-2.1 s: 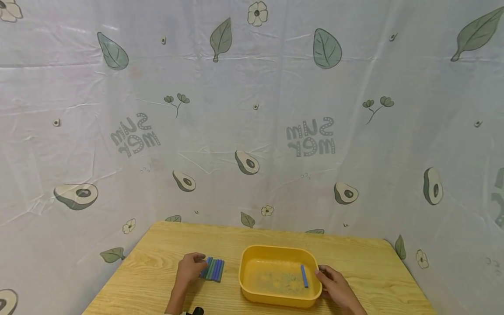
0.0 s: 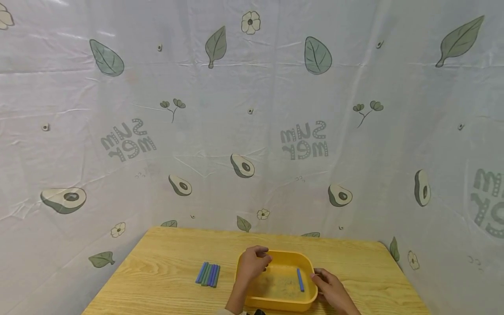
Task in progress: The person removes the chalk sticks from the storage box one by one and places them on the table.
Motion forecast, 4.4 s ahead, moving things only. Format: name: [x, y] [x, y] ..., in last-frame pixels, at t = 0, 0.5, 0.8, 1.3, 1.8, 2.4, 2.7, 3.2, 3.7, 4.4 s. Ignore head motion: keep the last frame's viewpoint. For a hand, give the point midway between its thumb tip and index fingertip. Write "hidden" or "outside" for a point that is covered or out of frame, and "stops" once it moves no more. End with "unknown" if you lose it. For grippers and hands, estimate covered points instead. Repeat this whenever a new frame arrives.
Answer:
blue chalk stick: [300, 280] [300, 280] [300, 280] [300, 280] [300, 278] [296, 276] [291, 272] [277, 260] [257, 251] [228, 251]
left hand: [276, 254] [296, 261] [302, 265] [307, 274] [306, 274] [303, 273] [298, 269] [284, 256] [263, 247] [234, 247]

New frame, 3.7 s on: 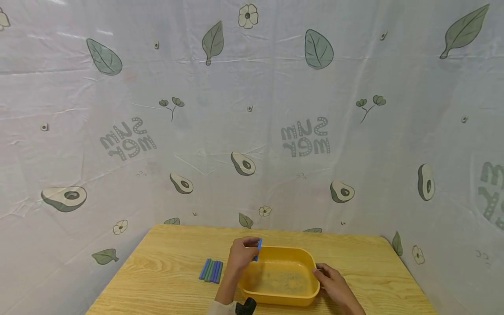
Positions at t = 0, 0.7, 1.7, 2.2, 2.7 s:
blue chalk stick: [258, 249] [229, 250] [203, 259] [201, 265] [201, 267]
left hand: [264, 246] [235, 246] [207, 254] [205, 260] [205, 262]

